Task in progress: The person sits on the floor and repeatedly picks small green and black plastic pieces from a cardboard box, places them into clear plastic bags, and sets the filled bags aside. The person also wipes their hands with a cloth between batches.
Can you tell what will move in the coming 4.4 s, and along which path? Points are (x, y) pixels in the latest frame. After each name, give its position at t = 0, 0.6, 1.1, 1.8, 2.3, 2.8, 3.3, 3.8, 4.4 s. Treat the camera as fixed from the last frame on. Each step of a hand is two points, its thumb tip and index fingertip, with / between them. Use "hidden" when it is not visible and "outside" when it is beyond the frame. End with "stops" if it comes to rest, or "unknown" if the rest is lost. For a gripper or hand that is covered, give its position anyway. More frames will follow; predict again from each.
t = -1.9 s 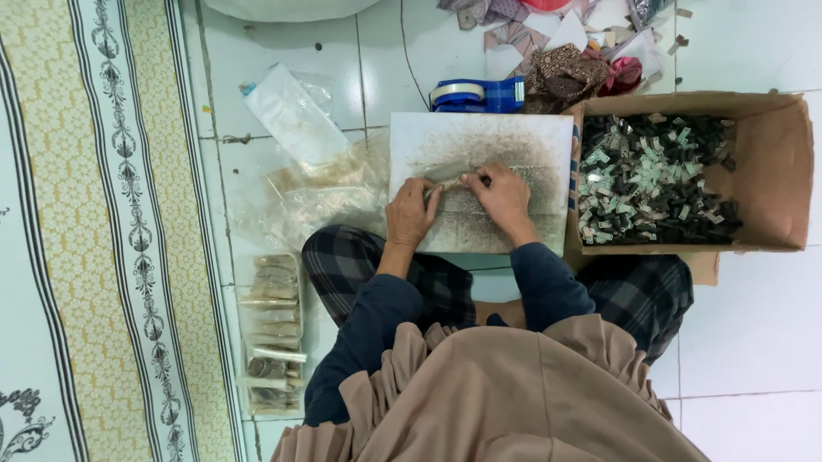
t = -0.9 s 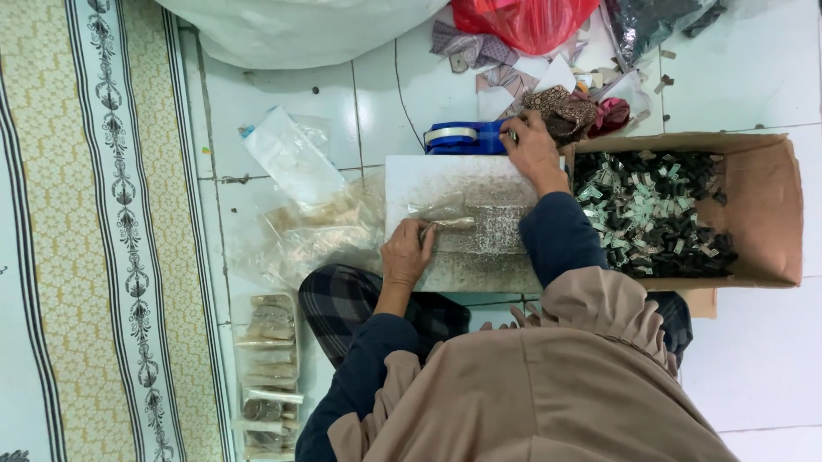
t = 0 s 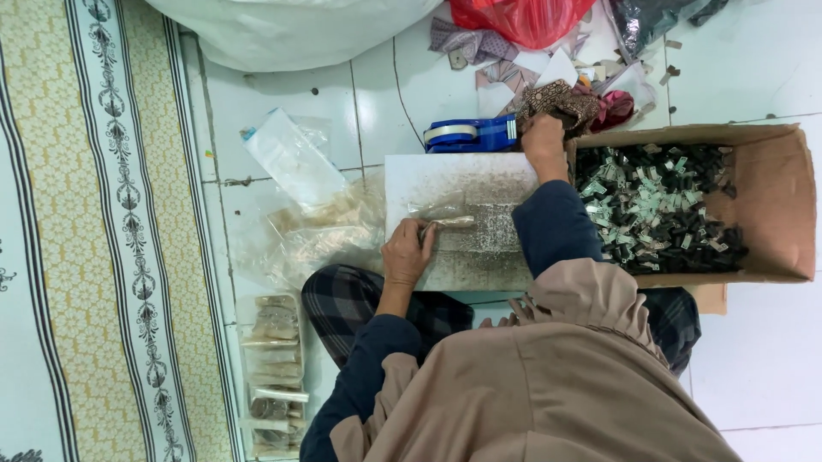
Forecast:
small rolled clear plastic packet: (448, 222) (448, 224) (435, 224) (424, 237) (300, 322) (259, 325) (266, 315) stops
left hand: (437, 224)/(423, 230) (438, 227)/(425, 232) (436, 228)/(424, 231) (416, 241)/(417, 243) (276, 333)/(280, 320) (275, 362)/(264, 348) (277, 358)/(264, 343) (292, 336)/(276, 323) (478, 259)/(483, 241)
right hand: (526, 124)/(524, 125) (469, 222)/(467, 217) (442, 223)/(446, 205) (424, 253)/(415, 242) (315, 321)/(309, 312) (263, 328)/(266, 311) (276, 326)/(260, 312) (340, 335)/(327, 328) (544, 225)/(537, 217)

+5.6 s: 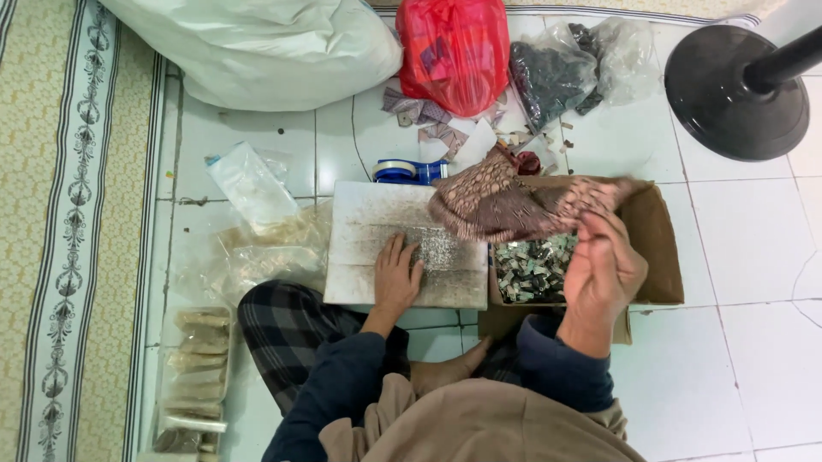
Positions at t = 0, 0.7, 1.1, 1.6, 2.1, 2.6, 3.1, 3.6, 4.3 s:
brown patterned cloth: (516, 203) (492, 311) (496, 314) (422, 328) (476, 308) (467, 291) (464, 269) (494, 126) (509, 137)
left hand: (416, 262)/(419, 246) (457, 305)/(457, 297) (458, 327)/(456, 309) (459, 315)/(471, 301) (475, 307)/(477, 298) (485, 300)/(463, 270) (460, 273)/(460, 256) (463, 240)/(460, 218) (542, 248)/(547, 231)
right hand: (585, 236)/(578, 211) (465, 319)/(462, 284) (485, 306)/(476, 286) (491, 309)/(479, 290) (500, 308)/(480, 288) (504, 313)/(476, 294) (464, 293)/(482, 266) (511, 147)/(522, 129) (589, 236)/(591, 229)

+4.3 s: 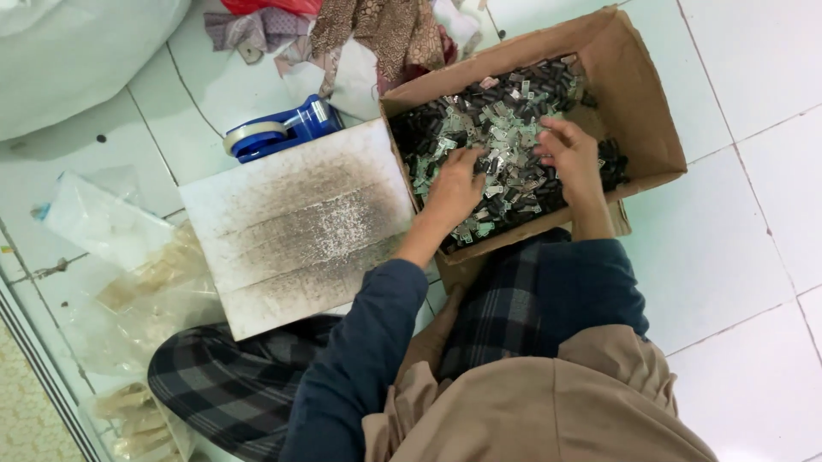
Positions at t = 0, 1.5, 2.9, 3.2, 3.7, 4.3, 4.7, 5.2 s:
left hand: (482, 177)/(483, 150) (459, 186)/(469, 185) (449, 146)/(450, 147) stops
right hand: (542, 133)/(543, 120) (482, 146)/(462, 142) (476, 138)/(482, 132) (462, 149)/(465, 140) (463, 155)/(467, 143) (496, 133)/(501, 128) (479, 151)/(481, 143) (480, 148)/(479, 144)

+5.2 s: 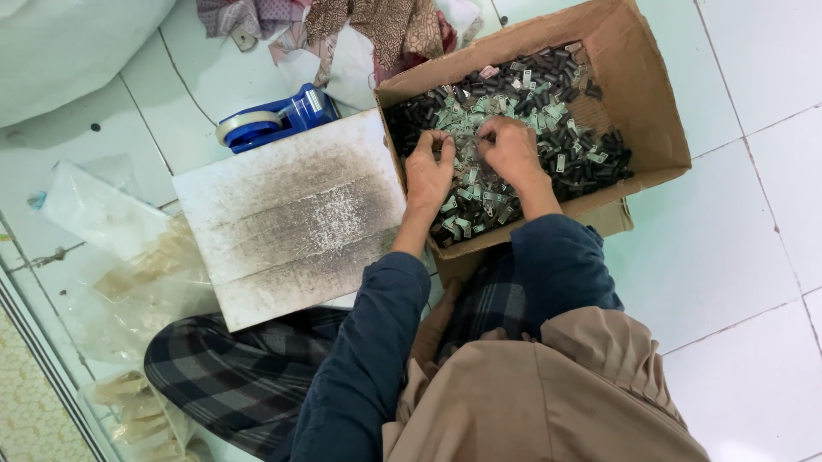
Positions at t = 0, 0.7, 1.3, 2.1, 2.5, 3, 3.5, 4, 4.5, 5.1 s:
bunch of small green plastic pieces: (446, 137) (458, 136) (453, 135) (305, 201) stops
left hand: (448, 140)/(449, 139) (455, 138)/(454, 134) (450, 134)/(454, 136) (277, 213)/(268, 193) (436, 178)/(446, 163) (449, 195)/(451, 180) (450, 175)/(455, 162) (445, 159)/(450, 142) (455, 153)/(454, 149) (462, 161)/(457, 154)
right hand: (481, 142)/(480, 137) (469, 150)/(464, 134) (469, 141)/(467, 136) (315, 200)/(304, 176) (463, 134)/(457, 121) (478, 145)/(485, 129) (469, 169)/(464, 152) (469, 156)/(467, 151) (469, 151)/(459, 149) (465, 160)/(459, 155)

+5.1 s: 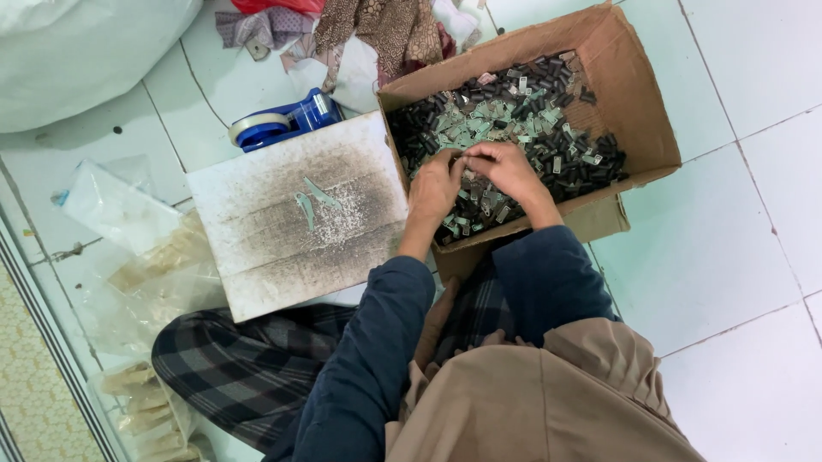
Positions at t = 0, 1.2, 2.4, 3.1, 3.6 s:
bunch of small green plastic pieces: (460, 154) (427, 160) (321, 211) stops
left hand: (467, 160)/(462, 154) (427, 162)/(431, 153) (398, 203)/(405, 185) (446, 205)/(446, 197) (441, 198)/(449, 178)
right hand: (469, 159)/(464, 154) (485, 165)/(479, 143) (458, 160)/(452, 153) (477, 160)/(477, 152) (481, 152)/(478, 152)

